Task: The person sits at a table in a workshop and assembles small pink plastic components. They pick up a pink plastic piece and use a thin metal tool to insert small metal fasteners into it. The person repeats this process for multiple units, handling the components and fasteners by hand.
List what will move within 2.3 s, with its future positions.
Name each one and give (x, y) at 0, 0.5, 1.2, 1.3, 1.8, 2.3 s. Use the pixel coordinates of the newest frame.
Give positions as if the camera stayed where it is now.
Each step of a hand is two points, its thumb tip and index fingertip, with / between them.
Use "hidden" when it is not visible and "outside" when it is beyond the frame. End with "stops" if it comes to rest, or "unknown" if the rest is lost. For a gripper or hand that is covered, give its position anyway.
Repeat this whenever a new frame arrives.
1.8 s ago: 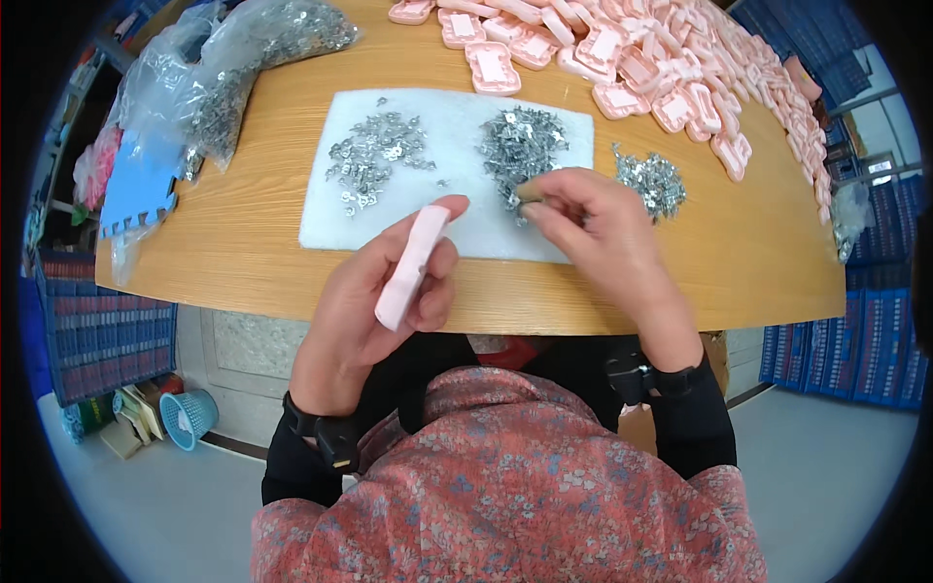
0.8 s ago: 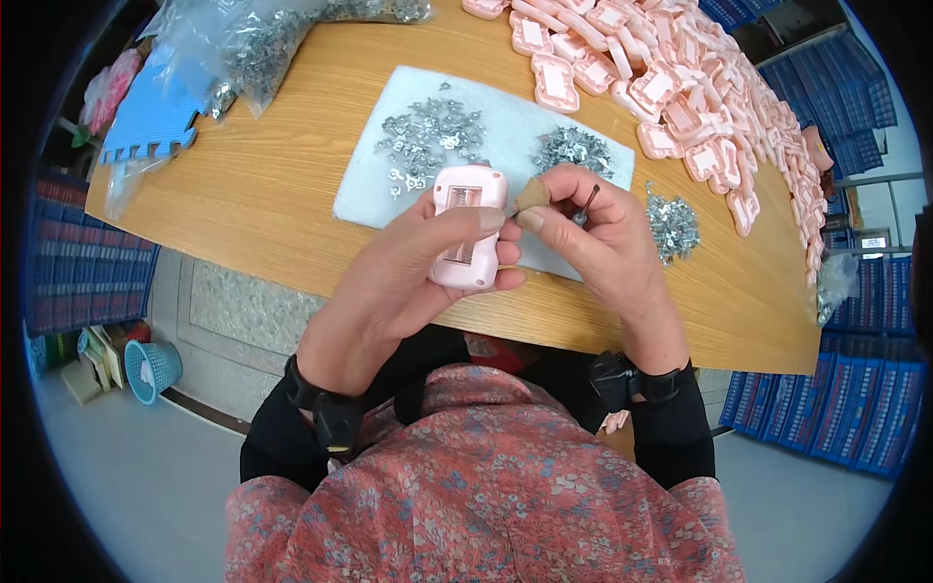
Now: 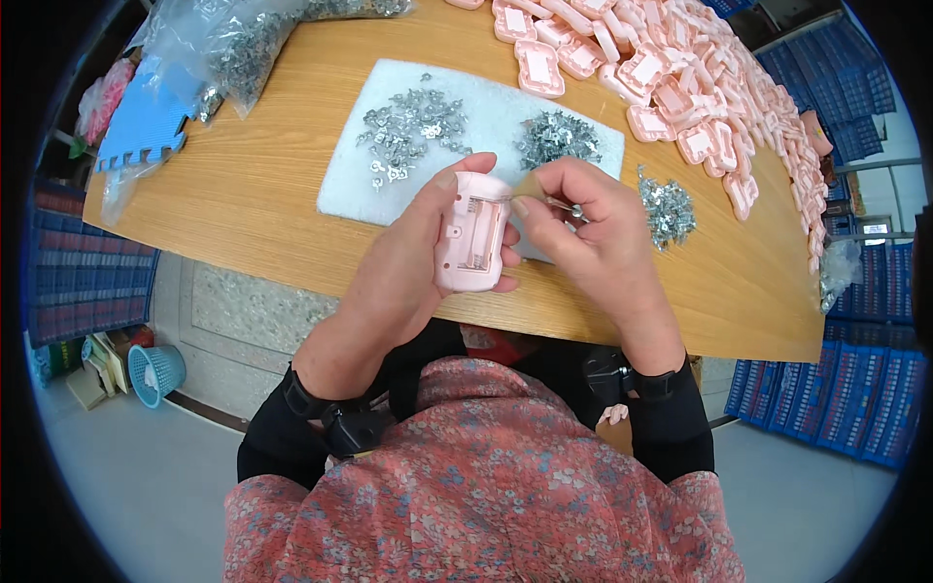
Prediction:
pink plastic shell: (474, 233) (475, 245) (498, 260) (505, 266) (468, 242) (472, 266)
thin metal tool: (566, 208) (539, 246) (590, 204) (588, 207) (594, 224) (572, 206)
left hand: (443, 175)/(492, 169) (451, 185)/(497, 187) (484, 213)/(500, 196) (492, 230)/(506, 200) (470, 200)/(517, 207) (481, 220)/(524, 235)
right hand: (523, 211)/(530, 199) (519, 230)/(524, 210) (532, 222)/(524, 212) (529, 228)/(527, 219) (540, 230)/(532, 207) (512, 241)/(517, 227)

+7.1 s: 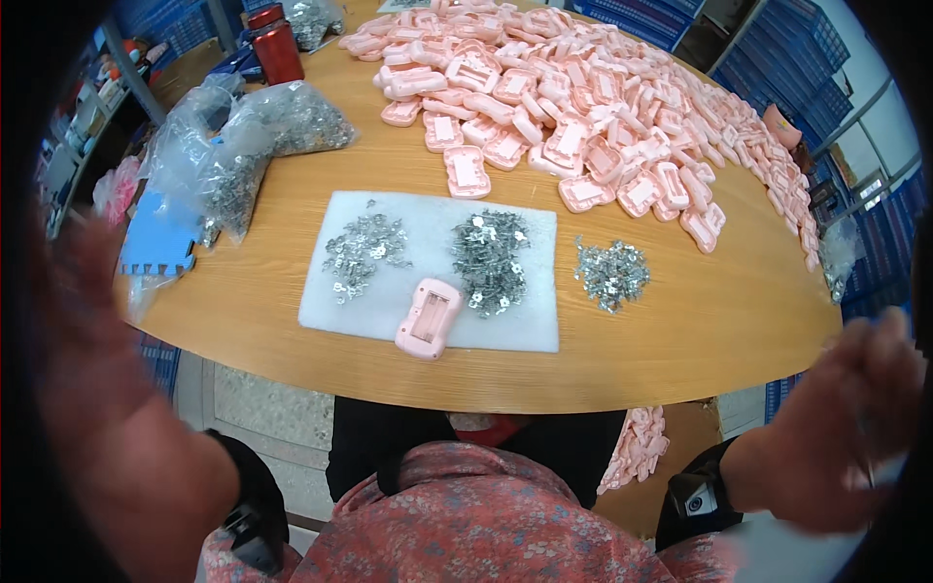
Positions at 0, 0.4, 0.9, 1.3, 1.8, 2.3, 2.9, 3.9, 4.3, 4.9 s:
pink plastic shell: (429, 319) (430, 318) (469, 334) (486, 396) (427, 338) (436, 331) (445, 329) (514, 329) (512, 329) (635, 408)
thin metal tool: (866, 469) (729, 418) (604, 364) (559, 405) (543, 296) (558, 309) (539, 314) (576, 312) (592, 314) hidden
right hand: (877, 420)/(852, 390) (621, 357)/(612, 358) (548, 363)/(541, 335) (509, 407)/(498, 380) (538, 298)/(540, 286) (540, 313)/(549, 304) (529, 322)/(535, 311) (528, 318)/(512, 295) (555, 315)/(529, 301) (668, 394)/(654, 387)

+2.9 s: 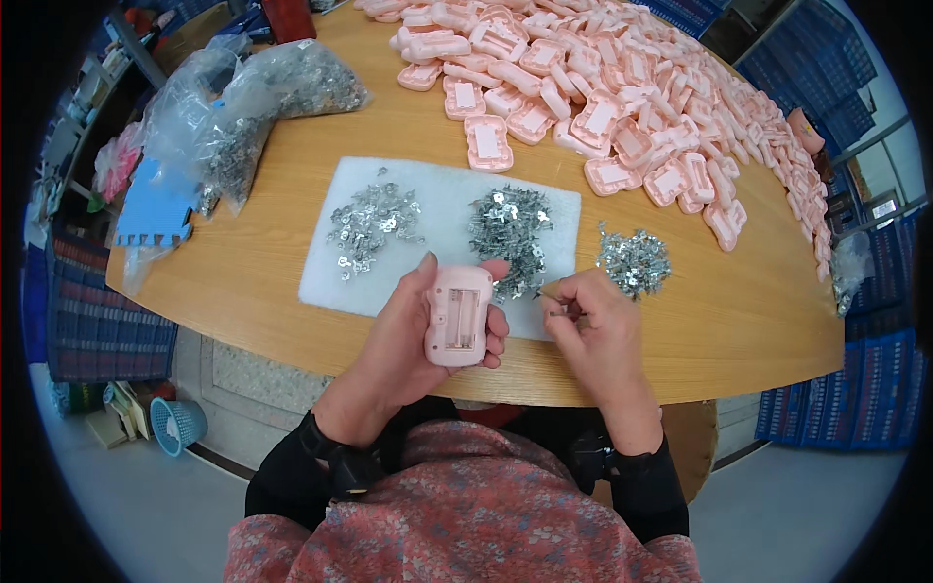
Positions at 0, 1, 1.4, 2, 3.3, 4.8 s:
pink plastic shell: (459, 316) (534, 320) (532, 320) (645, 406) hidden hidden
pink plastic shell: (488, 143) (488, 143) (488, 143) (488, 143) (448, 271) (512, 306)
thin metal tool: (560, 303) (600, 306) (617, 309) hidden hidden (607, 311)
left hand: (434, 258)/(507, 274) (538, 353)/(550, 254) (520, 354)/(524, 252) (518, 283)/(520, 195) (441, 232)/(500, 229) (500, 265)/(549, 262)
right hand: (548, 310)/(555, 300) (550, 309)/(532, 281) (578, 308)/(550, 288) (679, 396)/(666, 386) (635, 273)/(639, 266) (566, 322)/(568, 323)

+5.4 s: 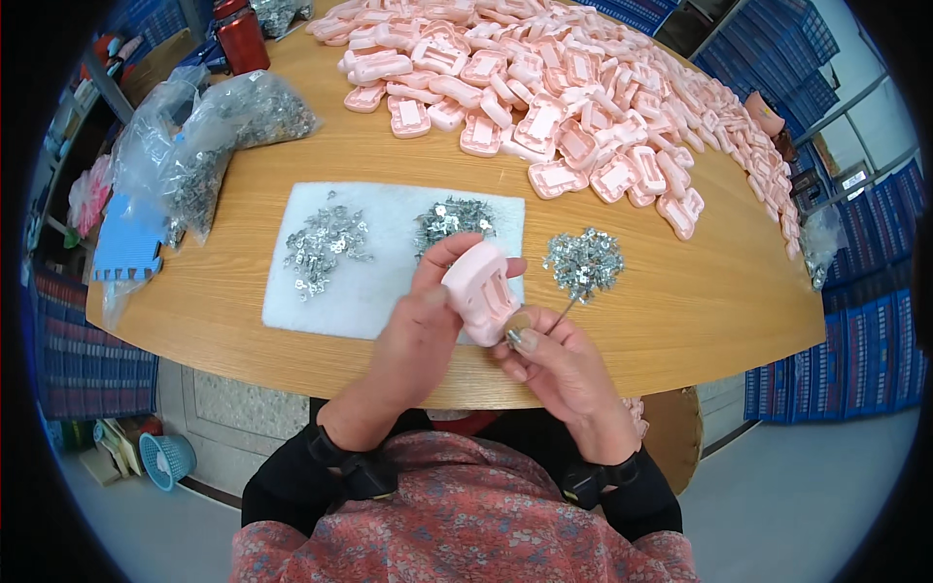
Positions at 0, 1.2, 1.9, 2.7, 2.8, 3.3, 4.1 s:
pink plastic shell: (483, 293) (476, 343) (479, 343) (490, 364) (453, 341) (440, 341) (454, 390)
thin metal tool: (561, 316) (550, 335) (549, 355) (582, 337) (579, 338) hidden hidden
small metal fastener: (513, 338) (493, 314) hidden hidden hidden hidden hidden
left hand: (429, 263)/(478, 231) (463, 296)/(502, 295) (464, 297)/(502, 297) (479, 340)/(501, 309) (467, 317)/(498, 304) (463, 312)/(490, 309) (465, 363)/(495, 348)
right hand: (521, 340)/(508, 338) (507, 324)/(513, 318) (526, 328)/(536, 306) (522, 336)/(518, 324) (522, 333)/(520, 319) (475, 364)/(479, 338) (473, 390)/(463, 363)

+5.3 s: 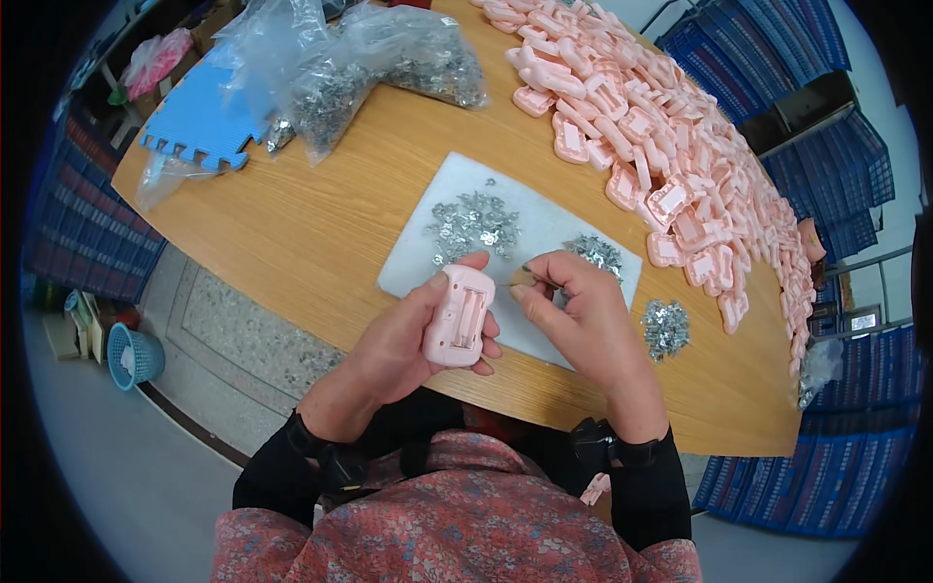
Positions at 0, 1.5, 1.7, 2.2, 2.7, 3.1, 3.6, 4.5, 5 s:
pink plastic shell: (459, 315) (469, 322) (466, 320) (487, 337) (510, 351) (518, 357) (499, 350) (488, 347) (500, 331)
thin metal tool: (558, 296) (481, 310) (519, 305) (552, 299) (598, 318) (617, 334) (598, 346) (657, 349) (615, 342)
left hand: (437, 270)/(485, 265) (458, 276)/(493, 274) (449, 276)/(489, 272) (479, 290)/(516, 282) (518, 329)/(521, 281) (519, 333)/(538, 306) (512, 316)/(549, 329) (503, 309)/(524, 296) (500, 301)/(519, 272)
right hand: (522, 297)/(534, 285) (503, 314)/(509, 301) (512, 308)/(515, 284) (520, 305)/(510, 308) (549, 323)/(541, 321) (562, 338)/(552, 325) (548, 350)/(553, 312) (615, 346)/(615, 333) (604, 343)/(611, 333)

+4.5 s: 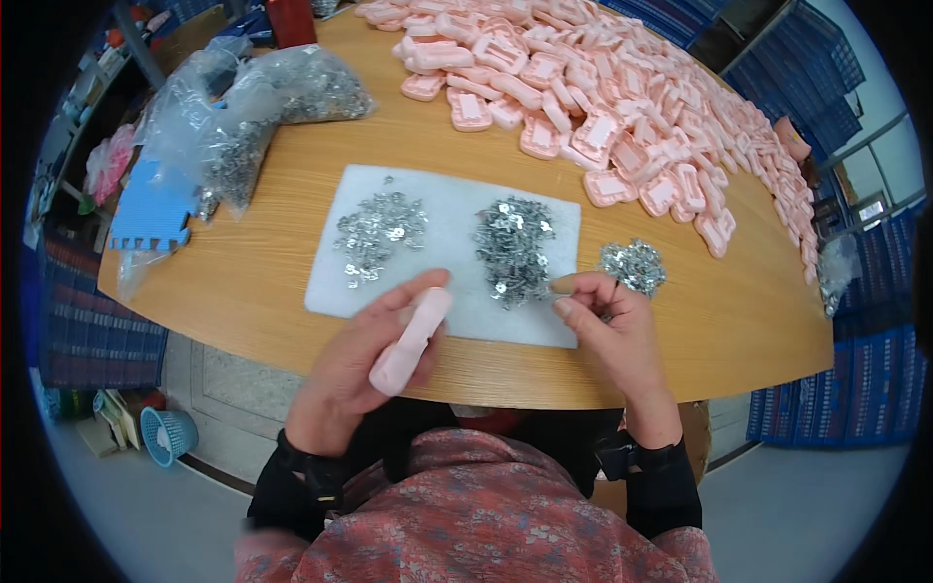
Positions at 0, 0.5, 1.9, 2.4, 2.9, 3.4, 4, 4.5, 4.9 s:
pink plastic shell: (410, 341) (415, 322) (475, 319) (485, 351) (492, 356) (494, 363) (501, 369) (515, 370) (480, 350)
thin metal tool: (611, 299) (570, 301) (573, 307) (534, 332) (512, 338) (540, 327) (571, 320) (558, 310) (570, 325)
small metal fastener: hidden (545, 294) (529, 323) (506, 323) hidden hidden hidden hidden hidden
left hand: (408, 300)/(440, 280) (400, 293)/(424, 258) (507, 307)/(509, 283) (470, 281)/(525, 310) (482, 287)/(528, 334) (489, 292)/(539, 329) (498, 302)/(547, 340) (512, 342)/(523, 325) (495, 327)/(529, 336)
right hand: (559, 307)/(558, 292) (557, 306)/(563, 293) (536, 325)/(535, 321) (525, 337)/(528, 316) (523, 338)/(533, 322) (522, 340)/(528, 321) (531, 336)/(523, 331) (548, 326)/(540, 308) (519, 345)/(522, 323)

